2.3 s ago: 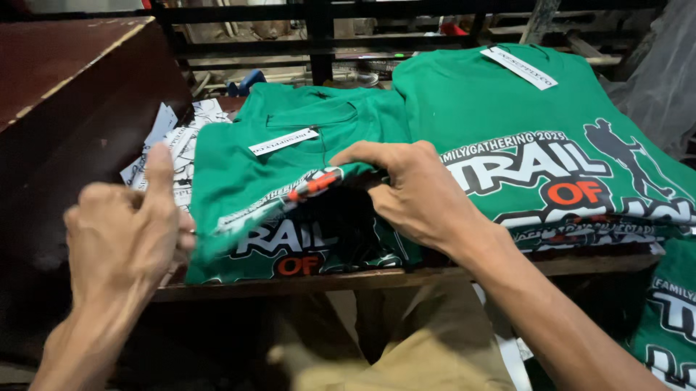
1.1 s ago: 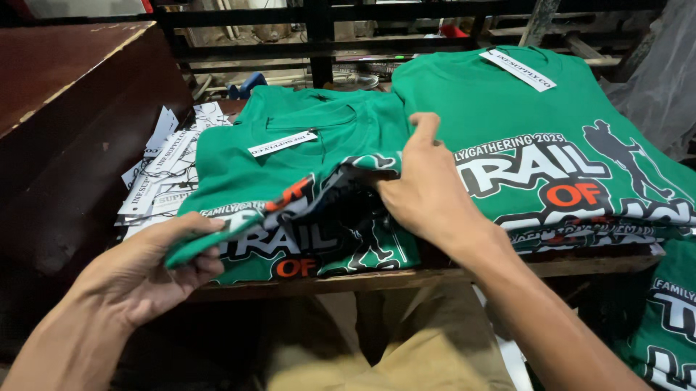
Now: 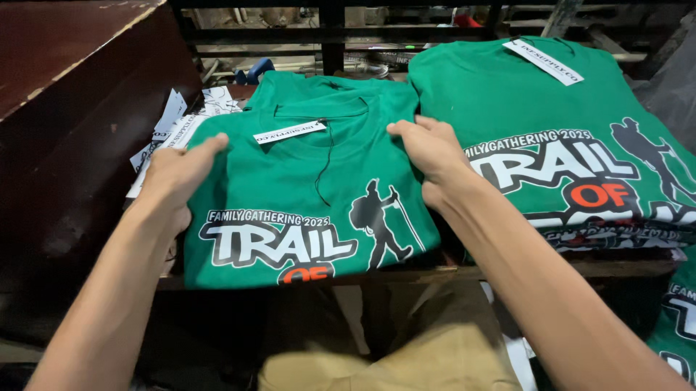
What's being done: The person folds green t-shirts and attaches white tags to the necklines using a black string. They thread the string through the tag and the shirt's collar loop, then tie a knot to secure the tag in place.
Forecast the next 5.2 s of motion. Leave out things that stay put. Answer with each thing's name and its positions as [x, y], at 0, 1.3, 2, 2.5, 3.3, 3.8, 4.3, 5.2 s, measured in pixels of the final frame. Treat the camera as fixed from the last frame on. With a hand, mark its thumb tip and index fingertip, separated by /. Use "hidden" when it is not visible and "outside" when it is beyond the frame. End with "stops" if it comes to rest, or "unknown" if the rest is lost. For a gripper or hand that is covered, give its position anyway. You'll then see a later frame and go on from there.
green printed t-shirt with tag: [312, 195] [304, 190] [310, 190] [310, 181] [341, 108] [549, 94] [590, 141] [572, 142]
left hand: [232, 142]/[198, 160] [218, 126]/[165, 141] [238, 139]/[217, 147] [244, 128]/[231, 143] [232, 48]/[236, 42] [408, 34]/[410, 25] [476, 75]/[454, 82] [449, 44]/[448, 61]
right hand: [386, 127]/[405, 121] [374, 105]/[413, 109] [391, 120]/[400, 106] [364, 115]/[395, 140] [426, 32]/[412, 18] [628, 14]/outside [662, 83]/[650, 81] [646, 46]/[646, 58]

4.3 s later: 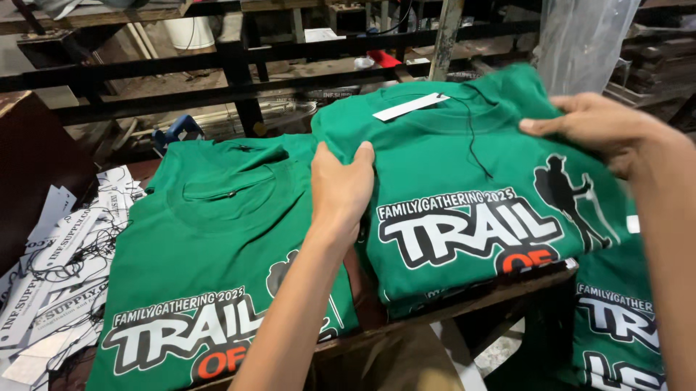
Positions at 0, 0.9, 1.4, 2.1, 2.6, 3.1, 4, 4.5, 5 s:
green printed t-shirt with tag: [473, 190] [464, 191] [460, 184] [457, 182] [459, 182] [458, 184] [458, 183] [450, 184] [450, 184]
left hand: [363, 143]/[350, 146] [339, 110]/[342, 125] [334, 93]/[323, 116] [336, 105]/[321, 110] [327, 113]/[268, 137] [392, 96]/[371, 86] [377, 98]/[344, 99] [419, 154]/[370, 129] [358, 178]/[334, 178]
right hand: [521, 127]/[514, 122] [506, 90]/[509, 100] [502, 87]/[503, 95] [497, 79]/[510, 87] [498, 87]/[502, 102] [471, 74]/[477, 69] [473, 86]/[485, 71] [478, 125]/[480, 99] [526, 134]/[522, 138]

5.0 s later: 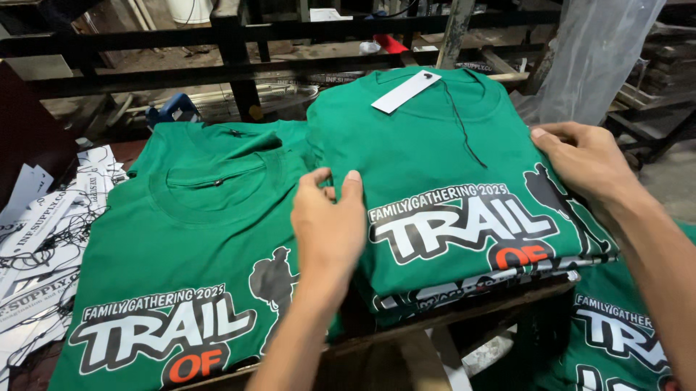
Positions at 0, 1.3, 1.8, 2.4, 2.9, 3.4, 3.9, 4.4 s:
green printed t-shirt: [204, 266] [204, 266] [204, 266] [204, 266] [204, 266] [204, 266] [223, 258] [217, 258]
left hand: [352, 173]/[327, 171] [457, 215]/[398, 166] [422, 118]/[368, 94] [428, 130]/[391, 102] [388, 108]/[349, 87] [211, 204]/[196, 216] [143, 234]/[107, 228] [96, 241]/[97, 221]
right hand: [536, 133]/[531, 137] [499, 138]/[516, 113] [470, 92]/[479, 79] [479, 83]/[472, 84] [439, 70]/[446, 80] [292, 113]/[282, 97] [289, 208]/[264, 188] [288, 204]/[282, 187]

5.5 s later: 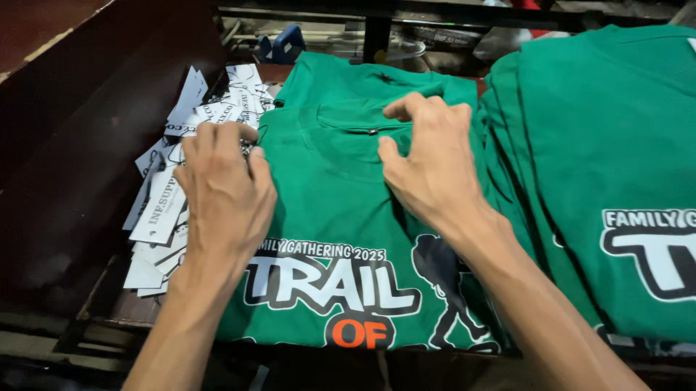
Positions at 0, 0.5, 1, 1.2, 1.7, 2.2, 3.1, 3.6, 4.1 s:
green printed t-shirt: [353, 217] [357, 219] [357, 219] [357, 219] [358, 220] [360, 228] stops
left hand: [252, 157]/[254, 144] [220, 138]/[204, 117] [212, 122]/[191, 102] [263, 130]/[236, 106] [305, 116]/[303, 104] [387, 117]/[383, 125] [288, 120]/[278, 108] [305, 99]/[309, 116] [360, 134]/[367, 139]
right hand: [387, 147]/[388, 121] [364, 144]/[365, 138] [364, 144]/[366, 141] [363, 146]/[364, 142] [373, 141]/[376, 120] [367, 154]/[377, 150] [422, 137]/[391, 116] [362, 152]/[368, 128] [370, 149]/[384, 132]

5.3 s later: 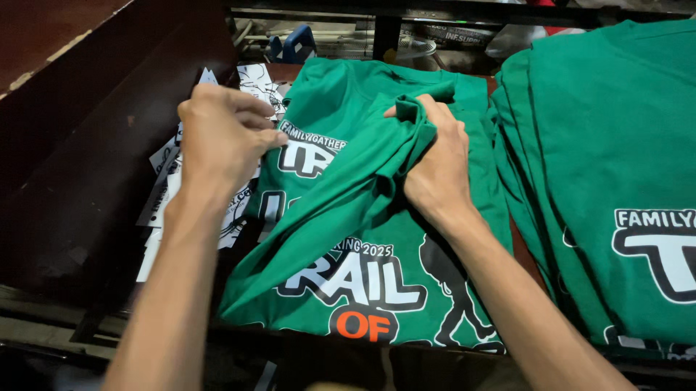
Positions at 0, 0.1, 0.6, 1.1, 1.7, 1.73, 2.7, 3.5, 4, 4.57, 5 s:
white paper tag: hidden hidden hidden hidden hidden hidden [363, 130] [367, 147] [367, 147] [369, 148] [354, 160]
left hand: [284, 147]/[279, 117] [260, 137]/[268, 113] [311, 167]/[321, 171] [340, 118]/[316, 109] [242, 146]/[196, 124] [242, 151]/[197, 129] [342, 162]/[314, 119] [216, 123]/[214, 144] [155, 19]/[168, 35] [284, 16]/[291, 35] [296, 60]/[296, 74]
right hand: [374, 142]/[391, 120] [373, 142]/[390, 119] [397, 145]/[392, 88] [384, 133]/[406, 104] [352, 152]/[338, 116] [352, 153]/[338, 116] [348, 123]/[342, 120] [356, 134]/[361, 140] [357, 136]/[360, 139] [351, 141]/[354, 140] [276, 109]/[286, 81]

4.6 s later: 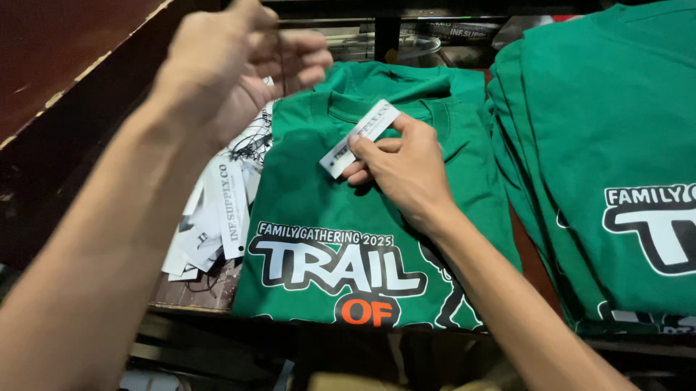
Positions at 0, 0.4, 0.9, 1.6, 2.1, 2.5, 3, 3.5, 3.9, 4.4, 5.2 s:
white paper tag: [359, 139] [344, 152] stops
white paper tag with black string: hidden hidden [252, 157] [265, 139] [263, 145] [262, 149] [287, 140] [300, 126] [295, 121] [345, 131] [346, 148]
left hand: [277, 24]/[284, 40] [291, 63]/[291, 76] [258, 194]/[214, 139] [272, 148]/[257, 109] [252, 106]/[253, 110] [207, 119]/[217, 91] [236, 172]/[232, 153] [303, 134]/[316, 128] [256, 132]/[269, 100] [222, 67]/[228, 67] [280, 115]/[267, 111]
right hand: [347, 136]/[351, 135] [274, 109]/[284, 84] [366, 65]/[349, 76] [385, 96]/[371, 101] [377, 101]/[365, 111] [408, 86]/[394, 96] [433, 86]/[418, 97] [445, 83]/[430, 85] [457, 86]/[440, 92] [511, 97]/[491, 89] [351, 132]/[353, 132]

